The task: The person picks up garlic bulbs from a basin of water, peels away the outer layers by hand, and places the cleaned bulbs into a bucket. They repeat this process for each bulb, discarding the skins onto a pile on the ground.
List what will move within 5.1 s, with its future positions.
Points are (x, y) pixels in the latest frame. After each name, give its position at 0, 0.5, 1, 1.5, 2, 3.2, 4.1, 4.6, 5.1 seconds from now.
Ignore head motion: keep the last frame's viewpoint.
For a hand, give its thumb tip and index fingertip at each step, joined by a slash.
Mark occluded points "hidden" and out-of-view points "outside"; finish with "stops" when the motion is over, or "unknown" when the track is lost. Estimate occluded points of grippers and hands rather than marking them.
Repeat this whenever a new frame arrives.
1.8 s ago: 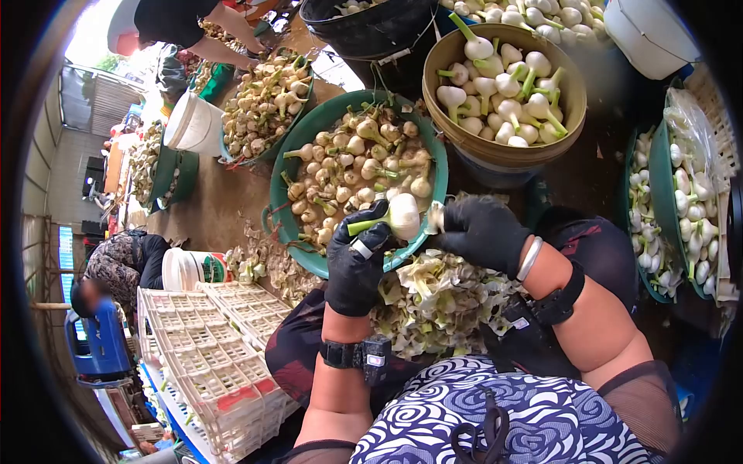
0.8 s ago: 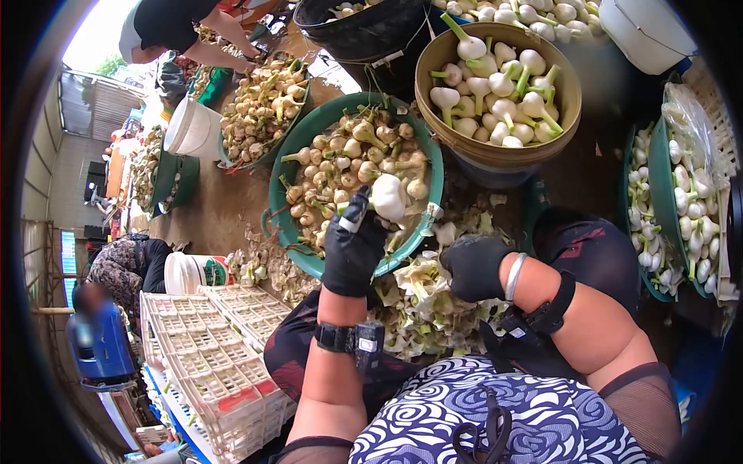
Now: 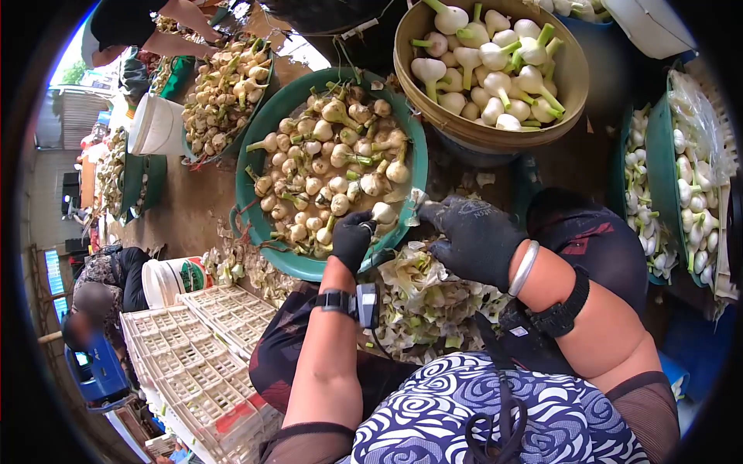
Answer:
garlic bulb with green stem: (383, 213) (387, 237) (398, 219) (405, 257) (374, 236) (353, 202) hidden hidden hidden
small garlic bulb with green stem: hidden hidden hidden hidden hidden hidden hidden (385, 236) (398, 248)
left hand: (376, 224)/(375, 215) (356, 241)/(363, 220) (367, 237)/(378, 222) (366, 246)/(368, 216) (332, 241)/(344, 215) (302, 179)/(324, 174) (367, 216)/(369, 210) (357, 244)/(361, 218) (370, 246)/(373, 220)
right hand: (440, 243)/(430, 221) (388, 266)/(373, 214) (398, 233)/(390, 190) (401, 237)/(389, 259) (427, 281)/(424, 268) (458, 306)/(446, 298) (435, 263)/(423, 235) (383, 265)/(371, 212) (400, 237)/(386, 240)

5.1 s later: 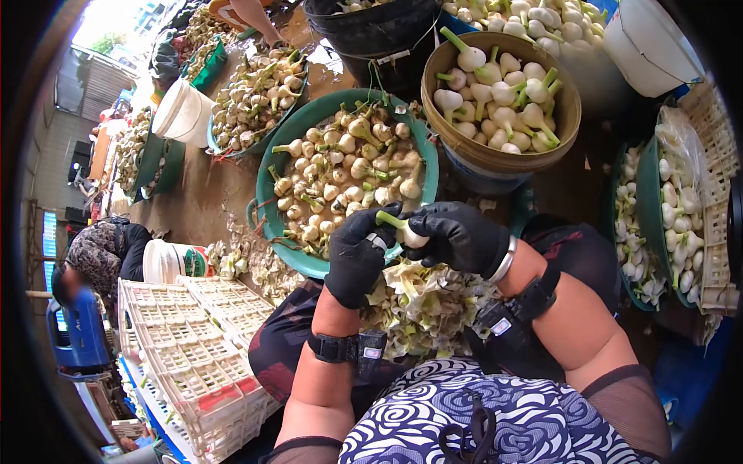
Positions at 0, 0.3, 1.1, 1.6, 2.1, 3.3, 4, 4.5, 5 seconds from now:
small garlic bulb with green stem: (413, 233) (417, 257) (410, 224) (425, 238) (397, 214) hidden hidden hidden hidden
left hand: (389, 230)/(395, 209) (392, 243)/(392, 209) (385, 225)/(390, 208) (414, 233)/(415, 218) (386, 219)/(388, 202) (327, 274)/(323, 241) (350, 307)/(348, 273) (355, 305)/(351, 271) (351, 275)/(348, 252)
right hand: (417, 221)/(404, 225) (415, 236)/(411, 254) (434, 235)/(424, 214) (433, 244)/(432, 229) (457, 277)/(456, 268) unknown

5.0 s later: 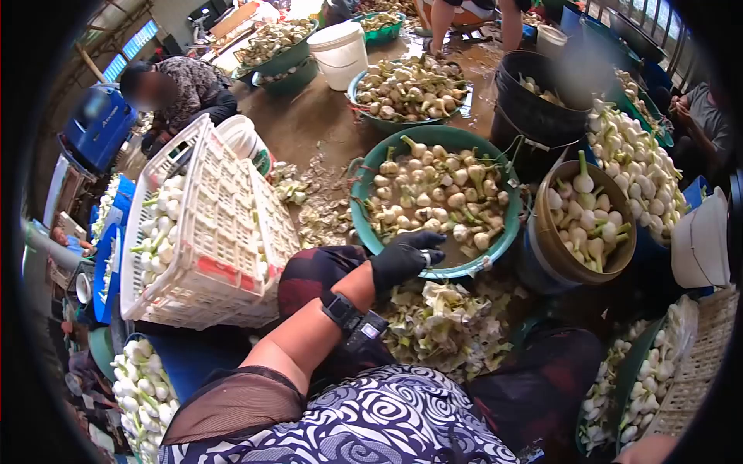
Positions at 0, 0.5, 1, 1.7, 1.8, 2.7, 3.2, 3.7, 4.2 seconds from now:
garlic bulb with green stem: hidden hidden hidden (489, 271) (489, 268) (501, 270) (540, 300) (493, 335) (489, 296)
left hand: (441, 257)/(445, 243) (472, 235)/(475, 222) (465, 241)/(456, 237) (467, 259)/(471, 260) (463, 253)/(468, 255) (478, 262)/(481, 253) (532, 290)/(534, 282) (479, 306)/(494, 293) (475, 283)/(485, 264)

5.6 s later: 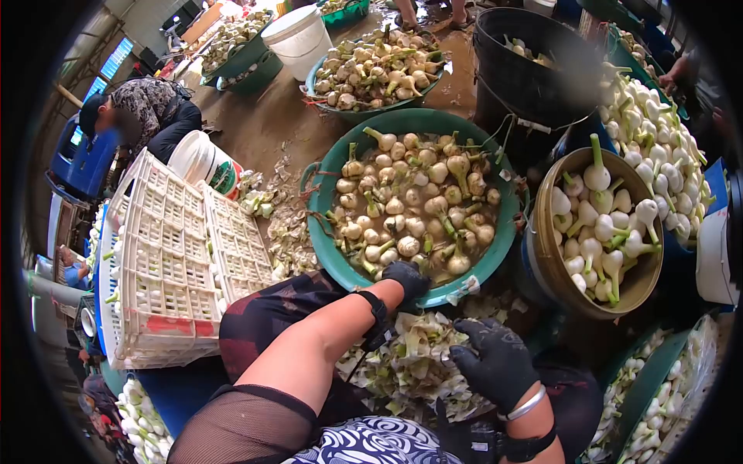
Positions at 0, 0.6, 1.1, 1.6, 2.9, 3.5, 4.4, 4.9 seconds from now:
garlic bulb with green stem: hidden hidden hidden (446, 321) (475, 325) (468, 331) (453, 337) (448, 289)
left hand: (422, 282)/(419, 273) (392, 270)/(399, 259) (419, 282)/(418, 276) (421, 309)/(430, 306) (439, 325)/(447, 309) (432, 324)/(443, 299) (438, 343)/(445, 325) (420, 277)/(435, 266)
right hand: (459, 349)/(462, 323) (469, 333)/(476, 311) (472, 313)/(481, 290) (433, 347)/(456, 296) (459, 334)/(482, 297) (477, 332)/(458, 313) (468, 334)/(467, 308) (433, 384)/(431, 368)

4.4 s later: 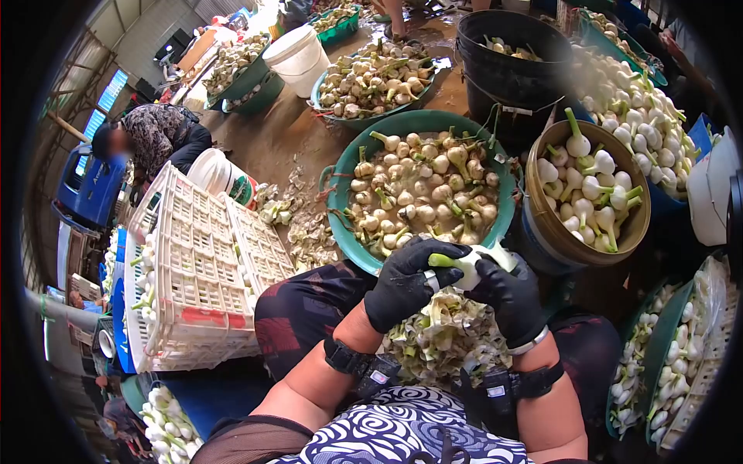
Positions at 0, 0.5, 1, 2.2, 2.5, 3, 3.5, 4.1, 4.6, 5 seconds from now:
garlic bulb with green stem: (469, 271) (459, 236) hidden hidden hidden hidden hidden hidden hidden hidden
garlic bulb with green stem: hidden hidden hidden (473, 265) (472, 262) (463, 289) (453, 257) (579, 148) hidden hidden
left hand: (457, 275)/(460, 256) (435, 226)/(446, 221) (406, 267)/(404, 263) (453, 259)/(461, 249) (453, 259)/(459, 249) (436, 250)/(445, 232) (430, 241)/(440, 238) (459, 206)/(457, 190) (441, 255)/(431, 248) (452, 259)/(443, 252)
right hand: (481, 268)/(477, 251) (458, 328)/(455, 317) (468, 307)/(472, 282) (470, 277)/(473, 244) (471, 272)/(474, 243) (477, 262)/(452, 271) (453, 297)/(459, 287) (477, 325)/(467, 320) (472, 313)/(467, 306) (478, 296)/(469, 283)

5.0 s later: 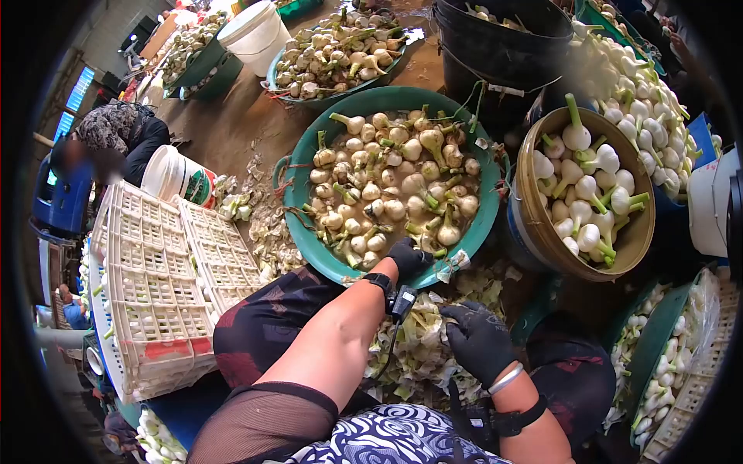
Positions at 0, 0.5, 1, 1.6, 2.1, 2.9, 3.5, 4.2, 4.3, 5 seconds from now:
large garlic bulb with green stem: hidden (470, 299) (482, 315) (466, 312) (460, 297) (450, 344) (466, 328) (594, 170) (628, 159) hidden
left hand: (427, 259)/(417, 249) (442, 308)/(453, 289) (459, 309)/(467, 281) (441, 304)/(448, 294) (426, 295)/(437, 281) (441, 309)/(451, 285) (446, 321)/(458, 300) (443, 173)/(469, 163) (432, 215)/(434, 205) (419, 280)/(430, 272)
right hand: (457, 328)/(446, 310) (450, 312)/(470, 278) (468, 342)/(485, 294) (477, 317)/(470, 289) (476, 304)/(477, 278) (453, 359)/(440, 324) (468, 336)/(480, 294) (453, 371)/(440, 342) (458, 358)/(454, 327) (460, 310)/(470, 250)

